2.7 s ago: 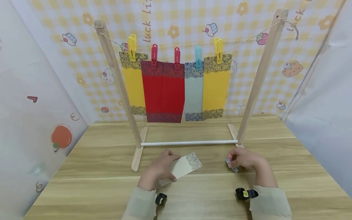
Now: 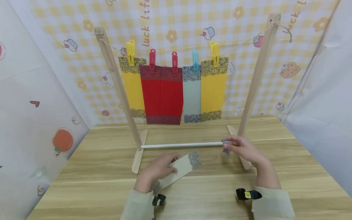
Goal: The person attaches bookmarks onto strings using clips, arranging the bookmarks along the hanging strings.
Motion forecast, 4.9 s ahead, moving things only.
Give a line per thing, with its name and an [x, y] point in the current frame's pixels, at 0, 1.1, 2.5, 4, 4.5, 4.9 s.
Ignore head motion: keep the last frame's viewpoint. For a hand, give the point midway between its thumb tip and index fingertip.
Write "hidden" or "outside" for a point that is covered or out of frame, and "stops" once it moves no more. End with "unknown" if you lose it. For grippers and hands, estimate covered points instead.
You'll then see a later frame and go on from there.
cream bookmark with lace pattern: [178, 170] [190, 157] [206, 116] [227, 94] [229, 91] [234, 89]
gray clip: [226, 148] [229, 136] [236, 85] [241, 33] [241, 42] [243, 46]
left hand: [177, 168] [189, 155] [201, 116] [221, 93] [223, 91] [227, 89]
right hand: [223, 144] [226, 134] [234, 81] [240, 23] [239, 34] [240, 37]

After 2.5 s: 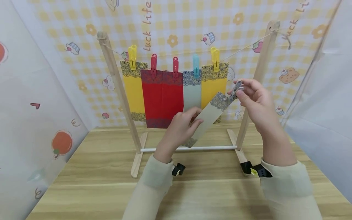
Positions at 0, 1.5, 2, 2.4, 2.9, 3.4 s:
cream bookmark with lace pattern: [206, 120] [227, 98] [229, 96] [234, 93] [236, 91] [234, 88]
gray clip: [236, 90] [241, 40] [241, 48] [242, 52] [240, 52] [236, 51]
left hand: [201, 120] [221, 97] [223, 95] [227, 93] [225, 95] [216, 114]
right hand: [233, 86] [239, 30] [239, 40] [240, 43] [238, 42] [247, 36]

